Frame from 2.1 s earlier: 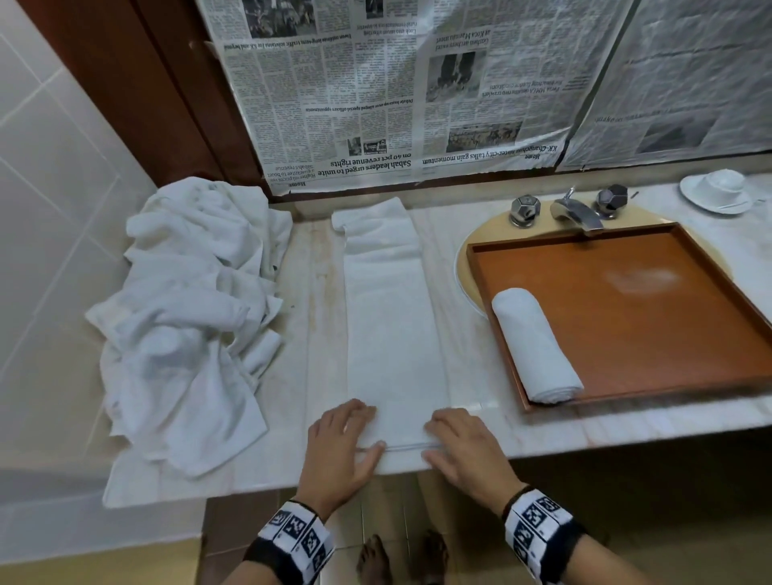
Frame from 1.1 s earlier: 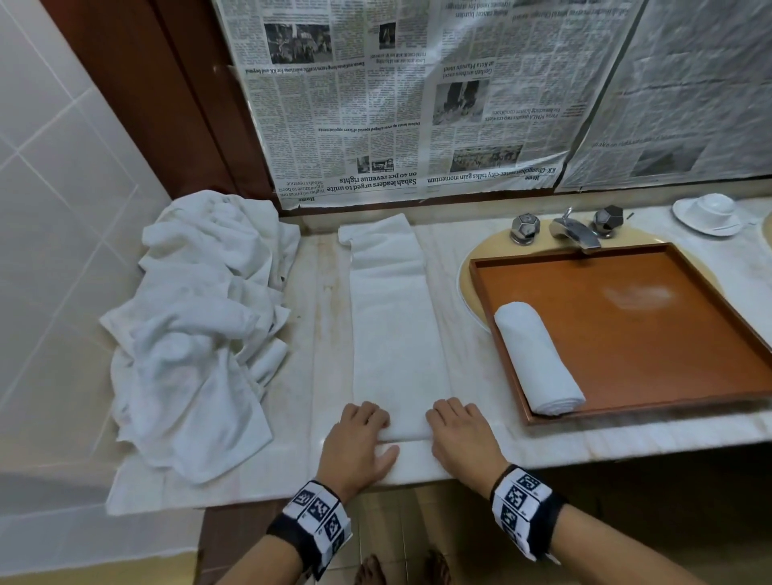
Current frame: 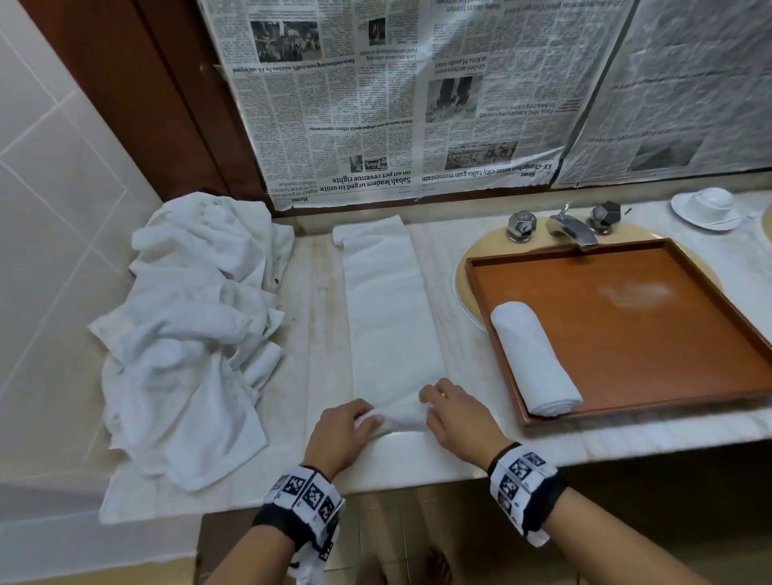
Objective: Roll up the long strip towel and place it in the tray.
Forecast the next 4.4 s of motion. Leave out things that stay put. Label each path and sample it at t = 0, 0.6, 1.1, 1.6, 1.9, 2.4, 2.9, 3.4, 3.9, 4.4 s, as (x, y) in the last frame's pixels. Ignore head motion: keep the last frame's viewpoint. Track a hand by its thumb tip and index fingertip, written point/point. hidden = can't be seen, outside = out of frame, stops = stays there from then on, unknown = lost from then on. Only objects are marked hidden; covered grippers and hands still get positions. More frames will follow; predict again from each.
white towel: (390, 328) (392, 336) (390, 331) (388, 335) (389, 335) (386, 332) (389, 333) (387, 336) (385, 335) (383, 352)
left hand: (380, 413)/(375, 415) (390, 443)/(386, 419) (387, 412)/(381, 408) (376, 411)/(357, 402) (392, 440)/(382, 416) (375, 407)/(363, 401) (375, 410)/(372, 406) (390, 433)/(375, 408) (381, 402)/(366, 383) (392, 438)/(373, 418)
right hand: (430, 412)/(426, 401) (430, 411)/(426, 406) (422, 406)/(424, 402) (415, 432)/(417, 412) (421, 416)/(421, 416) (417, 422)/(416, 413) (430, 414)/(418, 395) (406, 418)/(409, 404) (411, 411)/(412, 396) (426, 405)/(427, 404)

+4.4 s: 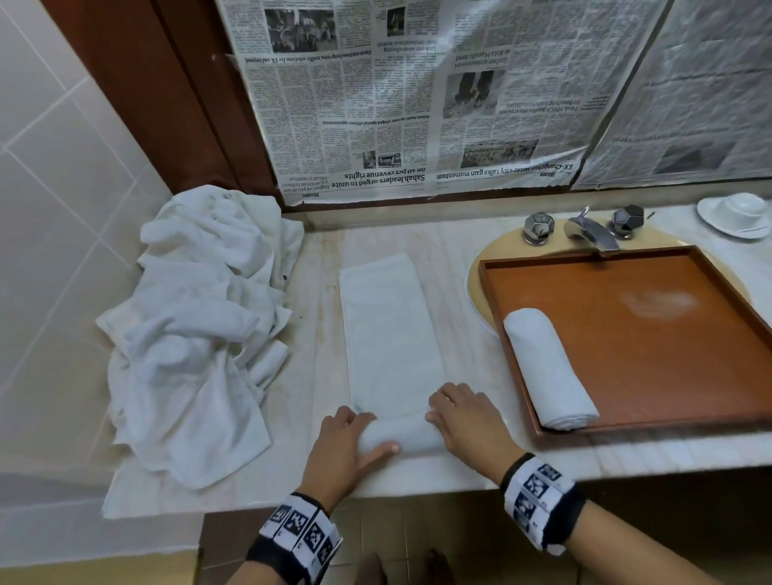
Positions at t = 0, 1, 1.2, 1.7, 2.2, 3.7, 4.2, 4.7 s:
white towel: (391, 356) (390, 358) (390, 359) (393, 361) (397, 364) (397, 386) (400, 398) (396, 404)
left hand: (399, 446)/(379, 423) (392, 418)/(377, 406) (398, 443)/(384, 413) (397, 435)/(384, 403) (401, 438)/(388, 399) (402, 422)/(386, 403) (413, 448)/(392, 410) (408, 448)/(384, 408)
right hand: (434, 412)/(435, 411) (409, 437)/(412, 410) (408, 436)/(418, 423) (404, 430)/(413, 415) (408, 433)/(414, 408) (410, 446)/(425, 409) (415, 443)/(419, 409) (408, 444)/(415, 411)

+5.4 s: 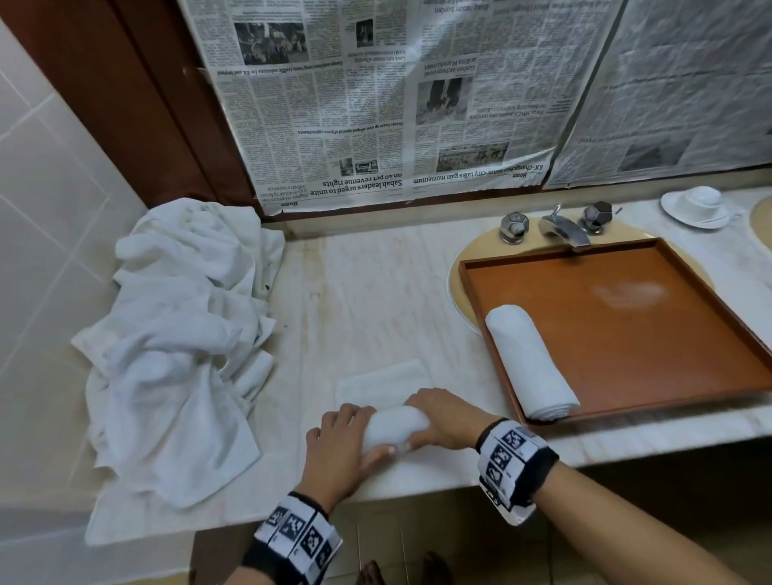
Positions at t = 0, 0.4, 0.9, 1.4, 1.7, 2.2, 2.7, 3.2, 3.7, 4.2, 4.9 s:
white towel: (391, 415) (388, 410) (391, 428) (395, 428) (402, 438) (450, 416) (556, 361) (544, 363) (539, 368) (544, 370) (546, 369)
left hand: (394, 446)/(374, 412) (396, 438)/(375, 390) (389, 442)/(378, 406) (393, 461)/(373, 411) (396, 466)/(385, 425) (432, 458)/(444, 399) (568, 364)/(580, 322) (571, 335)/(580, 312) (566, 318)/(571, 304) (572, 324)/(570, 302) (576, 325)/(571, 300)
right hand: (403, 444)/(405, 411) (399, 435)/(400, 393) (409, 451)/(409, 399) (409, 454)/(415, 401) (414, 460)/(415, 423) (471, 440)/(474, 399) (623, 370)/(623, 348) (602, 357)/(602, 349) (589, 363)/(587, 369) (585, 378)/(590, 366) (592, 379)/(600, 367)

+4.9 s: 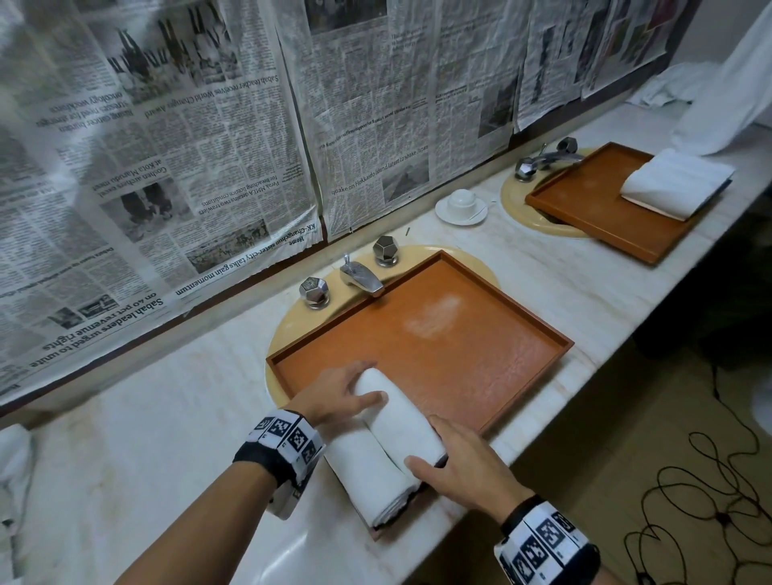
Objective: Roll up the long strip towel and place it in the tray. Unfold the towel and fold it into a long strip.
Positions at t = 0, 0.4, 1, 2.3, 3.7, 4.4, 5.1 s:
white towel: (399, 420) (391, 418) (389, 441) stops
left hand: (384, 392)/(378, 360) (341, 414)/(324, 378) outside outside outside outside outside
right hand: (407, 458)/(419, 427) (394, 440)/(406, 386) outside/(197, 509) outside outside outside outside

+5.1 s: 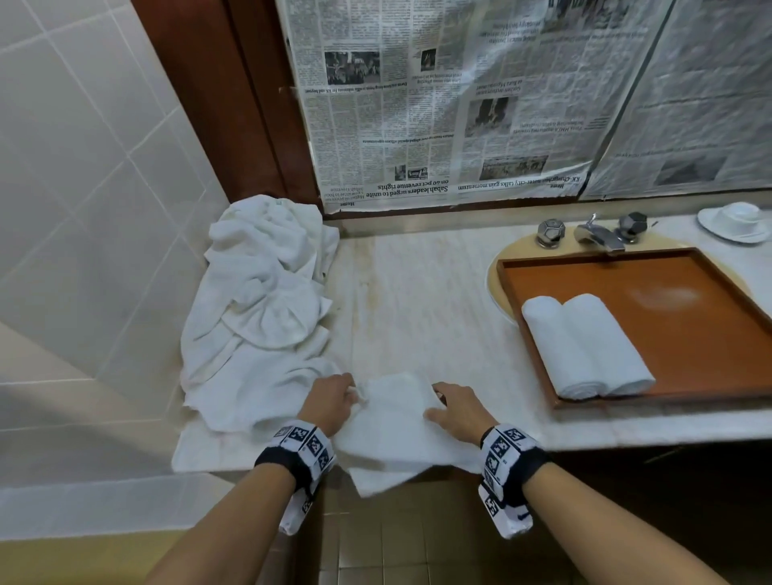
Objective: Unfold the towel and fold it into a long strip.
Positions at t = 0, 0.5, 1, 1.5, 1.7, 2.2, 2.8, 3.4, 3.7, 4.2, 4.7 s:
white towel: (396, 432) (429, 491) (428, 522) (450, 439) (439, 447) (412, 454) (403, 411) (421, 362) (421, 348) (418, 339) (415, 353)
left hand: (354, 396)/(348, 401) (419, 483)/(416, 484) (417, 450)/(406, 454) (333, 369)/(329, 378) (339, 366)/(336, 375) (302, 333)/(301, 341) (306, 300)/(304, 307) (336, 248)/(332, 252) (347, 246)/(343, 251) (349, 259)/(348, 264) (387, 277)/(376, 271)
right hand: (426, 410)/(429, 399) (454, 454)/(473, 462) (492, 430)/(528, 440) (549, 369)/(553, 370) (555, 381)/(551, 382) (556, 348)/(557, 350) (521, 302)/(527, 307) (500, 243)/(501, 246) (484, 241)/(484, 242) (470, 252)/(469, 255) (430, 277)/(437, 266)

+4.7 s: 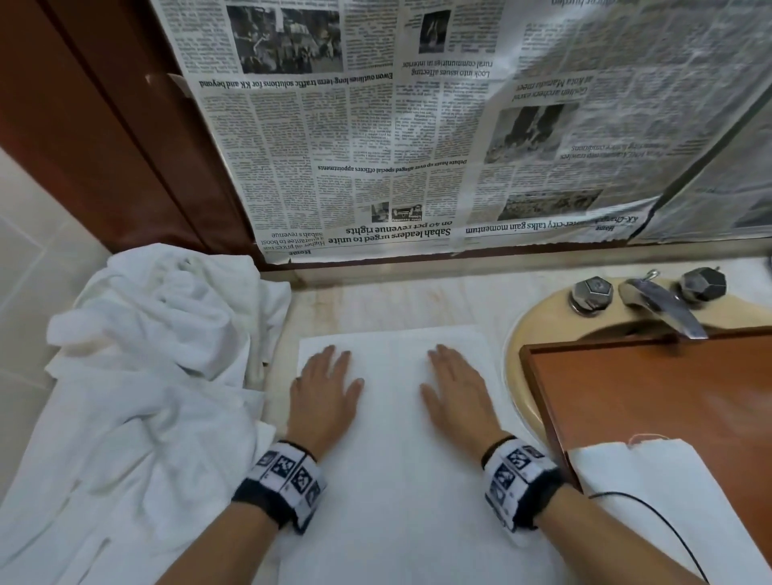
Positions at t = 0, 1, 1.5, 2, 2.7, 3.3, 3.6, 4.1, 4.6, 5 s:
white towel: (396, 464) (396, 464) (396, 464) (396, 464) (396, 464) (396, 464) (396, 464) (414, 459) (417, 467) (414, 480)
left hand: (361, 378)/(345, 354) (380, 419)/(360, 377) (355, 374)/(342, 345) (327, 419)/(312, 385) (371, 514)/(350, 465) (388, 472)/(363, 441) (471, 377)/(477, 356) (488, 352)/(494, 355) (481, 352)/(489, 350) (470, 333)/(481, 333)
right hand: (425, 381)/(435, 351) (424, 420)/(427, 377) (447, 365)/(466, 337) (454, 398)/(471, 368) (448, 499)/(456, 450) (502, 507)/(519, 478) (505, 495)/(514, 479) (498, 494)/(511, 479) (512, 457)/(523, 470) (500, 453)/(507, 452)

